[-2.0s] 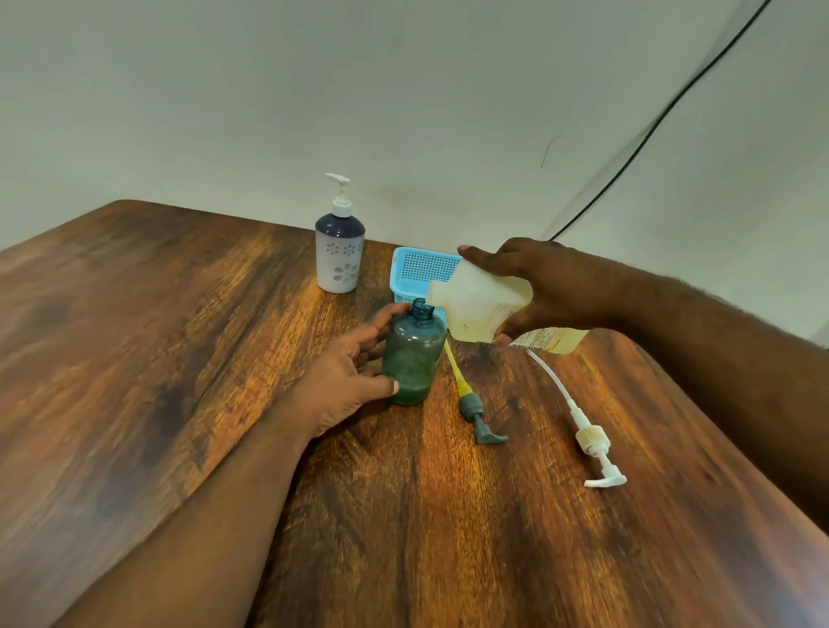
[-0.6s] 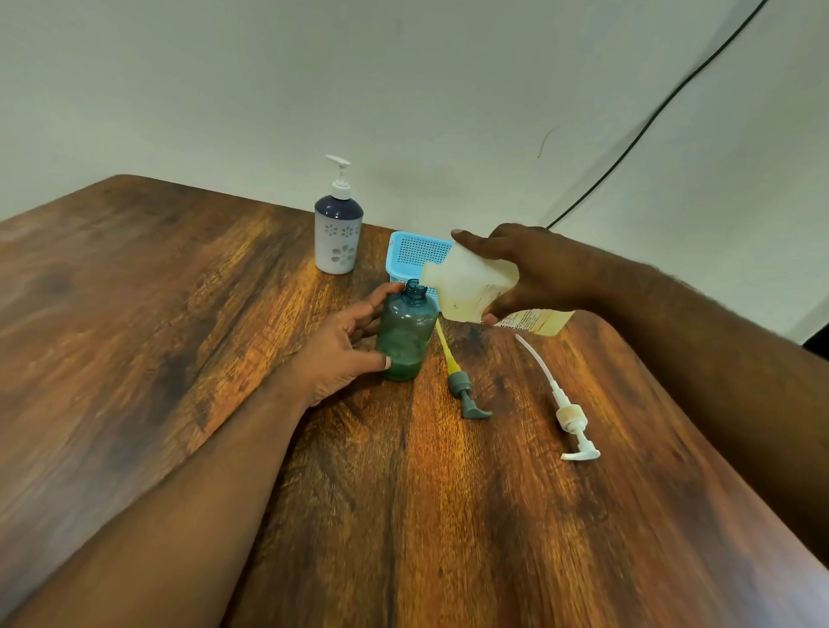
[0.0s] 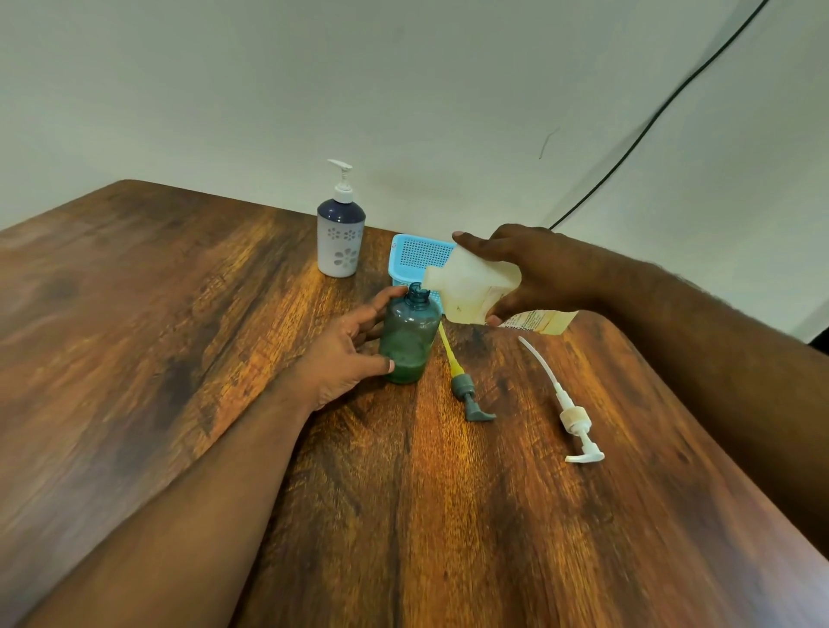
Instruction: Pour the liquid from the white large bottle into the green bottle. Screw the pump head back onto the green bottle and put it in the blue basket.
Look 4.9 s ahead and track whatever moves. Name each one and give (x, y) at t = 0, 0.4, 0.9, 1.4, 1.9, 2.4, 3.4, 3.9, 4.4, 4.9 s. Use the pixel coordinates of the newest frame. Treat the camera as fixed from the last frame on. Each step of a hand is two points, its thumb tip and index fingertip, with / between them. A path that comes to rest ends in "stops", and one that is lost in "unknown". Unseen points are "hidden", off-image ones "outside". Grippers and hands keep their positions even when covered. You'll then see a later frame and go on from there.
large translucent white bottle: (492, 291) (494, 291) (493, 290) (491, 299) (495, 324) (515, 336) (495, 324) stops
dark pump head with yellow tube: (462, 386) (462, 386) (462, 386) (462, 386) (462, 386) (462, 386) (434, 384) (476, 299) (475, 279) (395, 279)
left hand: (392, 370)/(402, 291) (391, 371)/(402, 289) (392, 371)/(402, 290) (392, 372)/(402, 290) (400, 373)/(404, 293) (404, 370)/(404, 291) (399, 354)/(387, 283) (395, 352)/(390, 285) stops
right hand: (481, 313)/(456, 223) (482, 312)/(457, 223) (481, 313)/(457, 225) (476, 321)/(464, 231) (475, 342)/(495, 269) (490, 357)/(516, 303) (397, 400)/(418, 355) (467, 319)/(473, 285) (482, 285)/(463, 269) (395, 218)/(399, 243)

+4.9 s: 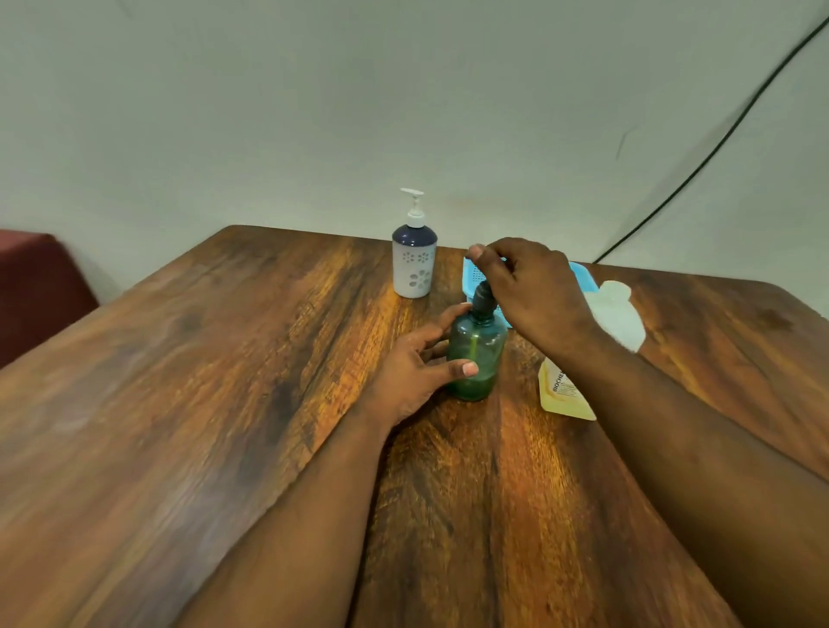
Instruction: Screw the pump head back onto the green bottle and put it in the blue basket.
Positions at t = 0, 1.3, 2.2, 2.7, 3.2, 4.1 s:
left hand: (474, 369)/(468, 309) (472, 370)/(464, 304) (474, 375)/(459, 304) (467, 371)/(464, 316) (476, 373)/(468, 315) (495, 365)/(462, 310)
right hand: (473, 240)/(476, 263) (470, 320)/(510, 262) (487, 319)/(520, 263) (477, 309)/(483, 284) (462, 310)/(478, 290) (458, 307)/(478, 291)

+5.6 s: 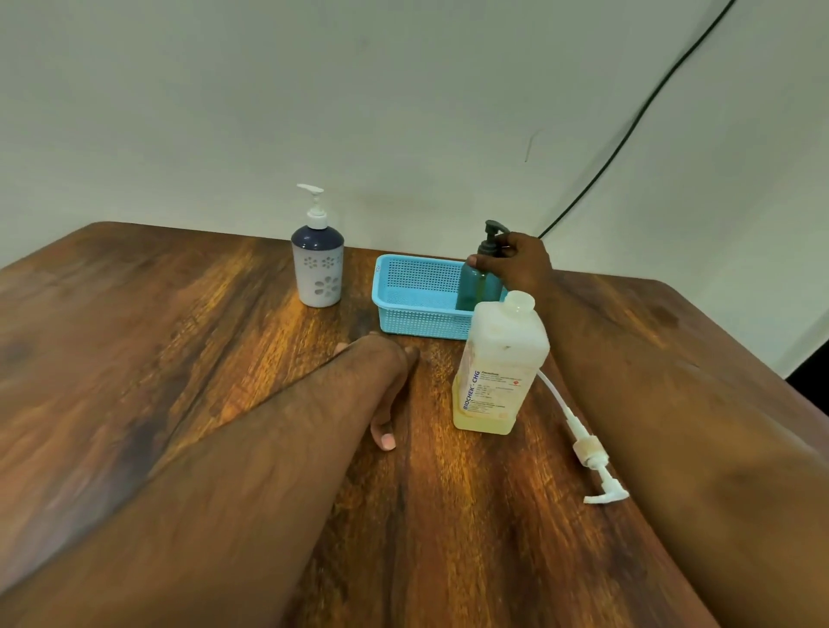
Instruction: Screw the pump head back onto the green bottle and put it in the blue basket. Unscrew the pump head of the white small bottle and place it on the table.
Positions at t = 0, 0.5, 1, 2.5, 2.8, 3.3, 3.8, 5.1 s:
small white bottle with navy top: (317, 267) (317, 267) (317, 267) (341, 381) (364, 401) (363, 392) stops
white pump head with straight tube: (316, 216) (316, 216) (316, 216) (355, 304) (373, 338) (368, 329) (372, 328) (461, 236)
right hand: (467, 260)/(484, 247) (496, 226)/(523, 180) (333, 240)/(352, 196) (331, 319)/(348, 296) (350, 349)/(369, 331) (363, 343)/(366, 309) (365, 344)/(394, 290) (443, 255)/(466, 214)

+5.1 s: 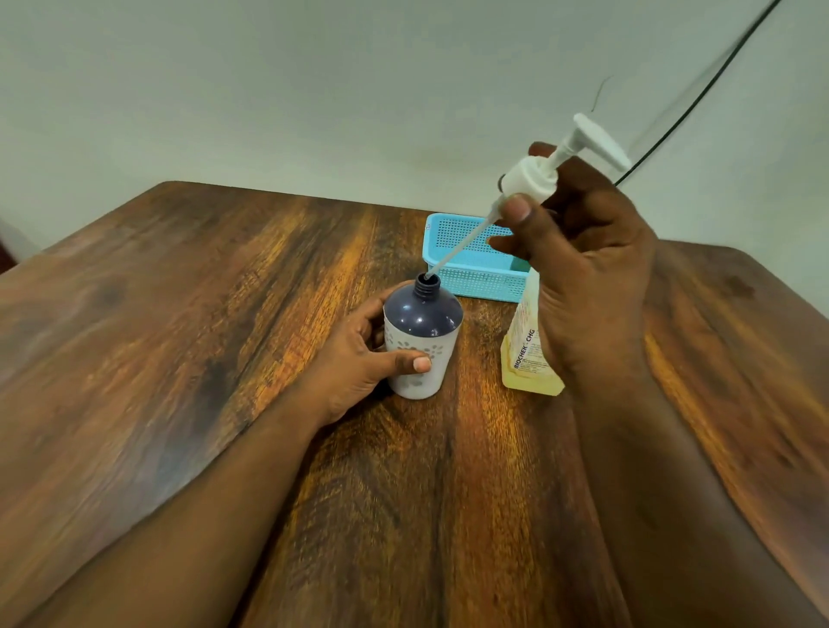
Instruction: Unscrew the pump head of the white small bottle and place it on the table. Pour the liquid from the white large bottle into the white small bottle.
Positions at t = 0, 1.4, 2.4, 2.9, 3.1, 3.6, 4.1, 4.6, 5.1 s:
large translucent white bottle: (528, 337) (528, 337) (538, 299) (502, 282) (502, 279) (496, 272) (498, 271) (507, 265) (513, 265)
white pump head with straight tube: (530, 180) (484, 404) stops
right hand: (510, 200)/(535, 159) (580, 344)/(613, 340) (509, 343)/(570, 289) (513, 331)/(540, 249) (519, 326)/(537, 246) (516, 321)/(529, 236) (521, 316)/(532, 232) (527, 311)/(538, 228) (527, 309)/(539, 227)

